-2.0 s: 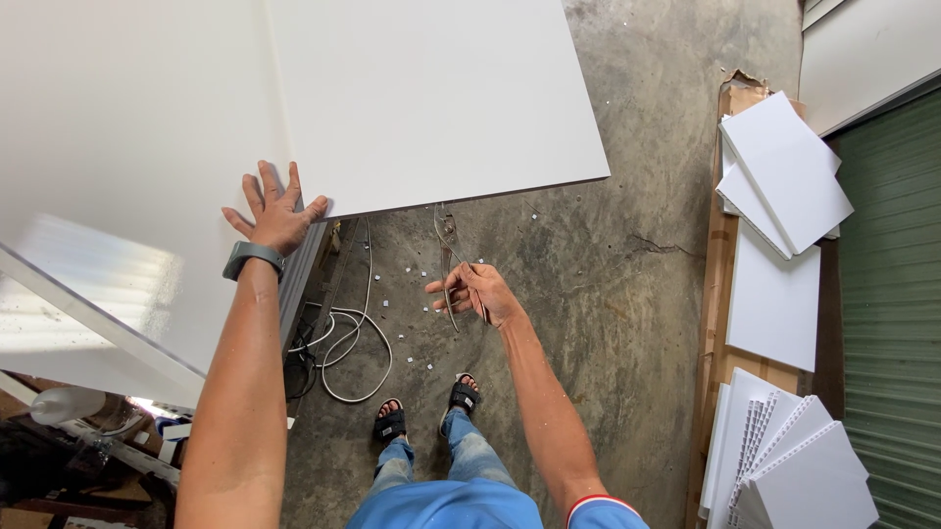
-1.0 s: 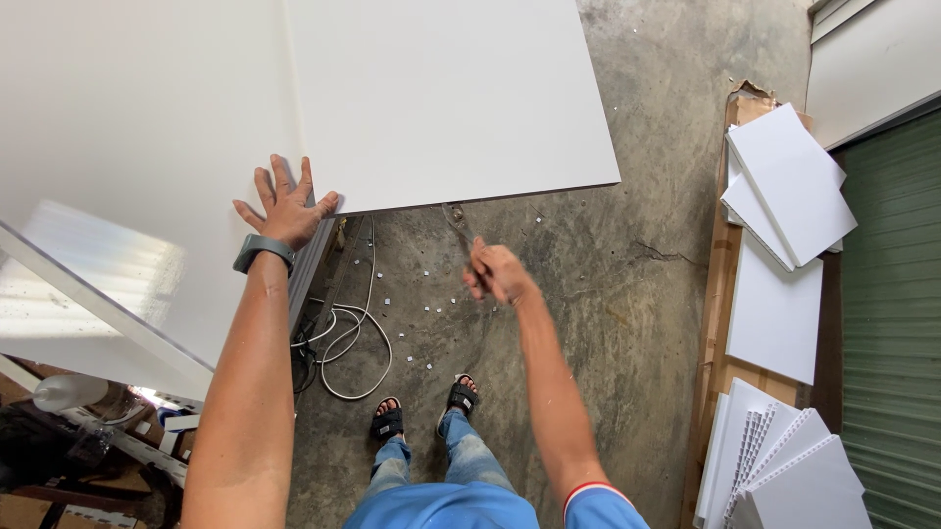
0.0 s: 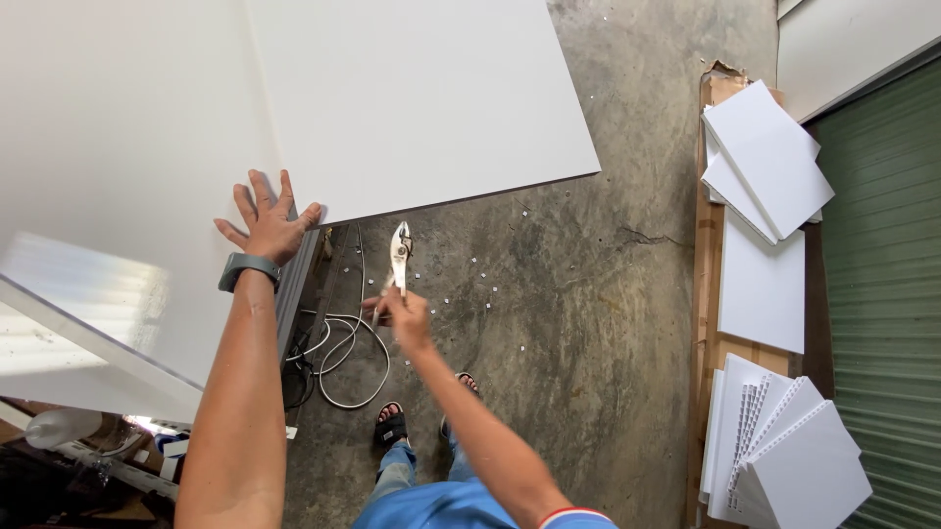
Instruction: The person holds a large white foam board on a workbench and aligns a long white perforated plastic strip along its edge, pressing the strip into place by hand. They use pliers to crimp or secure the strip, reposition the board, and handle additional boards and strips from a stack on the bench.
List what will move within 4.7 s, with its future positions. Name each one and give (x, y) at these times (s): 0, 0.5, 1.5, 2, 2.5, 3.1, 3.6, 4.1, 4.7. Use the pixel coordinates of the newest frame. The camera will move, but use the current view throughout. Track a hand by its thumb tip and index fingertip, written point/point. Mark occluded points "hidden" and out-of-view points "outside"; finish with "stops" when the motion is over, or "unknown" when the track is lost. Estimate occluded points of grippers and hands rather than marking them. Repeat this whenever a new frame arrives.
metal slip-joint pliers: (398, 267) (464, 259) (464, 248) (407, 270) (474, 261) (477, 250) (507, 235) (411, 234) (505, 163)
left hand: (324, 206)/(284, 175) (323, 207)/(284, 177) (316, 210)/(276, 178) (316, 209)/(276, 176) (317, 210)/(278, 179) (312, 212)/(277, 182) (315, 214)/(279, 186) (318, 211)/(278, 179) (319, 221)/(298, 208)
right hand: (391, 284)/(375, 308) (476, 261)/(455, 281) (462, 257)/(466, 278) (400, 274)/(381, 302) (481, 261)/(462, 283) (485, 251)/(476, 276) (509, 222)/(527, 249) (421, 230)/(393, 248) (493, 191)/(506, 192)

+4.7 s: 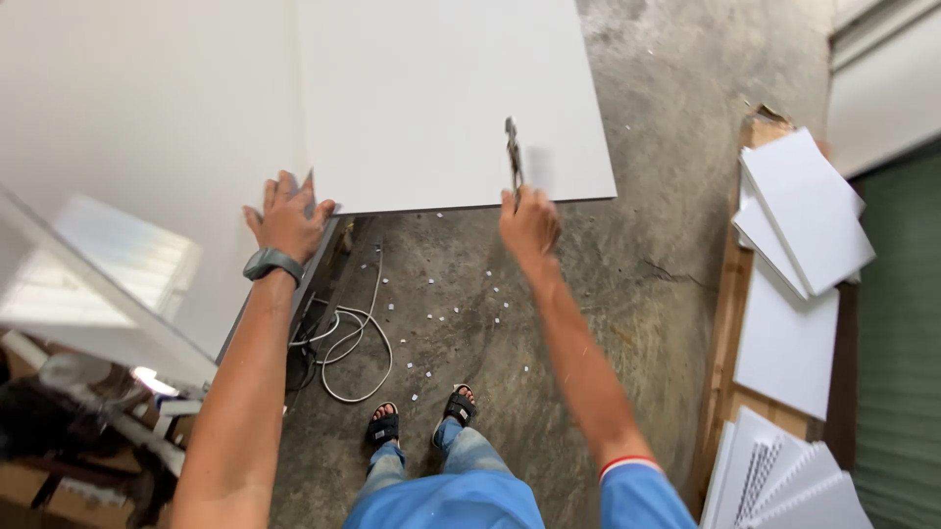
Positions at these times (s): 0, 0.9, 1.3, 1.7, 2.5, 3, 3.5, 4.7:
long white perforated plastic strip: (97, 282) (381, 313) (521, 305) (508, 261) (534, 231) (543, 228) (539, 231) (562, 220)
left hand: (330, 205)/(314, 190) (326, 390)/(318, 374) (382, 357)/(387, 335) (355, 290)/(350, 274) (353, 249)/(354, 254) (362, 233)/(367, 242) (469, 237)/(413, 239) (480, 228)/(449, 231)
right hand: (504, 194)/(518, 197) (487, 283)/(482, 255) (542, 265)/(537, 250) (573, 237)/(602, 229) (580, 223)/(594, 223) (580, 223)/(599, 213) (575, 228)/(602, 210) (562, 226)/(601, 218)

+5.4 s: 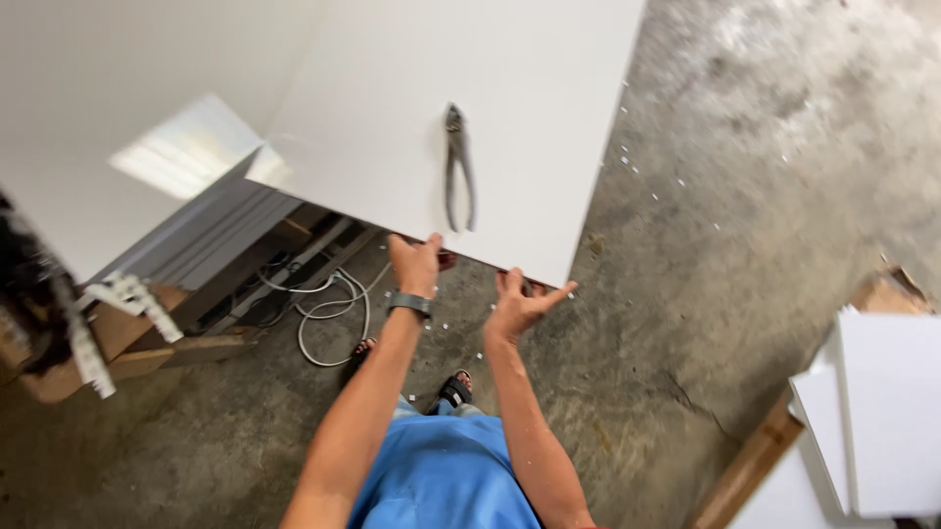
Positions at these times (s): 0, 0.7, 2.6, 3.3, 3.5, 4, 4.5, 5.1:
long white perforated plastic strip: (441, 251) (452, 253) (82, 361) (353, 264) (386, 257) (415, 257) stops
small translucent glue bottle: hidden (5, 251) (163, 199) (396, 148) stops
left hand: (438, 234)/(418, 233) (405, 239)/(404, 243) (27, 325)/(80, 335) (385, 280)/(374, 270) (406, 266)/(393, 254) (431, 261)/(417, 252) stops
right hand: (518, 273)/(574, 283) (543, 284)/(592, 292) (119, 212)/(163, 186) (434, 191)/(474, 154) (541, 330)/(559, 318) (536, 304)/(554, 291) (535, 301)/(550, 290) (537, 303)/(546, 292)

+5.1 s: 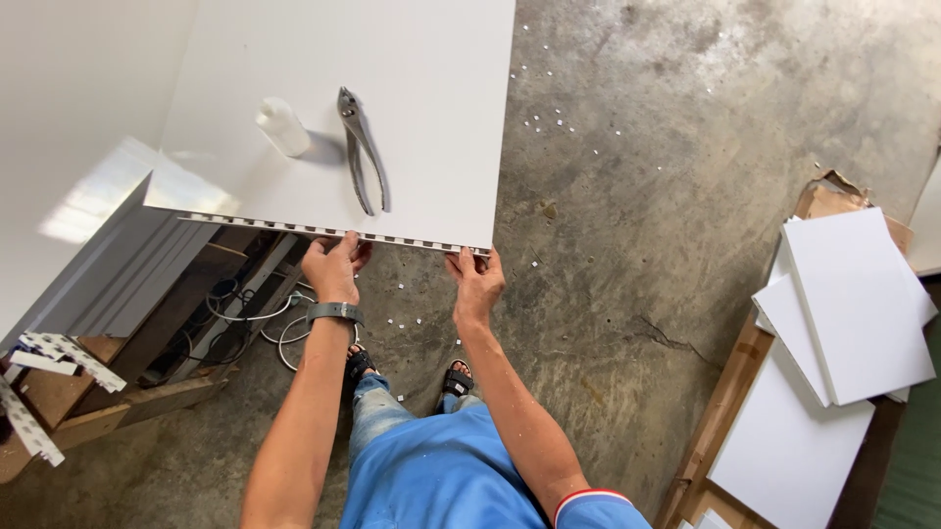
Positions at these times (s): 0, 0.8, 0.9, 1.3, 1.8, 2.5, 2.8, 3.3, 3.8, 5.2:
left hand: (352, 233)/(342, 233) (284, 224)/(245, 229) (268, 226)/(211, 234) (267, 220)/(249, 220) (262, 219)/(231, 217) (220, 216)/(182, 215) (208, 217)/(177, 218) (190, 220)/(176, 222) (233, 224)/(224, 229) (246, 229)/(247, 233)
right hand: (466, 251)/(475, 239) (465, 243)/(467, 239) (468, 246)/(471, 239) (464, 250)/(483, 252) stops

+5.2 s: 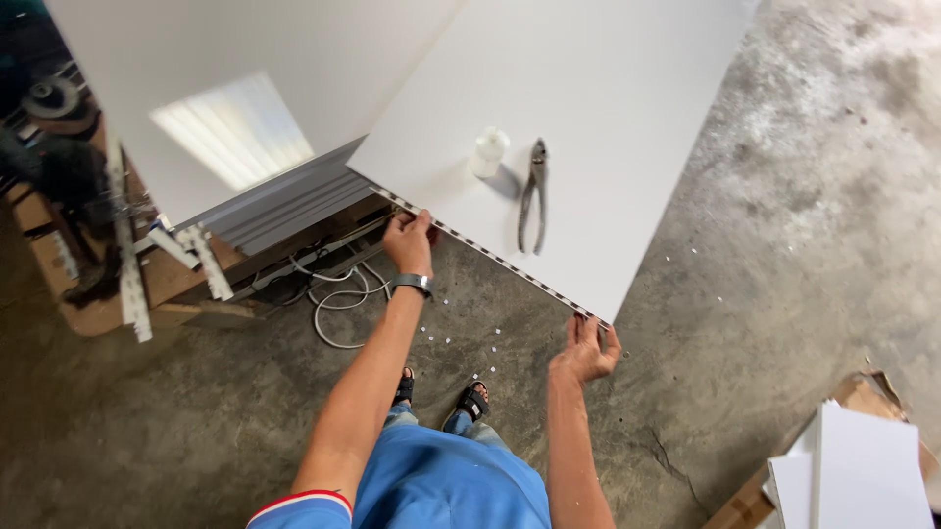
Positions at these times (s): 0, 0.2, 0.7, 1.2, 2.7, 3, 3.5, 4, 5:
long white perforated plastic strip: (485, 253) (464, 272) (136, 396) (13, 415) (42, 200) (50, 184) outside outside (100, 400)
dark metal tin snips: hidden outside outside outside outside outside outside outside (49, 483)
left hand: (423, 211)/(421, 214) (395, 233)/(392, 232) (67, 370)/(51, 353) (16, 427)/outside (55, 208)/(50, 209) (48, 196)/(58, 197) outside outside (79, 402)/(107, 386)
right hand: (594, 320)/(606, 323) (573, 333)/(579, 325) (401, 365)/(393, 348) (244, 312)/(243, 289) (37, 246)/(62, 221) (38, 160)/(22, 171) (9, 194)/(39, 185) outside (84, 490)/(96, 437)

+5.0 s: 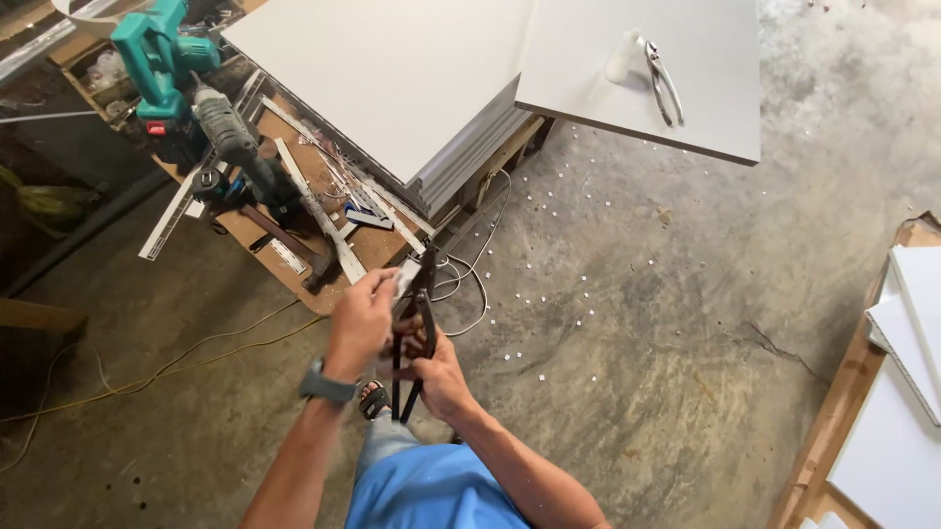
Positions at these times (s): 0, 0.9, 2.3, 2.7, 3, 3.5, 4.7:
long white perforated plastic strip: (401, 282) (366, 299) (374, 254) (361, 258) (356, 253) (353, 256) (337, 292)
dark metal tin snips: (415, 326) (435, 273) (529, 196) (528, 199) (525, 203) (519, 198) (494, 218)
left hand: (393, 281)/(398, 275) (364, 299)/(380, 313) (472, 160)/(470, 164) (469, 167)/(466, 172) (464, 171)/(461, 180) (452, 173)/(451, 177) (428, 195)/(430, 200)
right hand: (406, 370)/(398, 326) (427, 340)/(417, 282) (538, 245)/(498, 224) (537, 241)/(508, 181) (536, 248)/(495, 187) (523, 243)/(488, 183) (504, 255)/(476, 236)

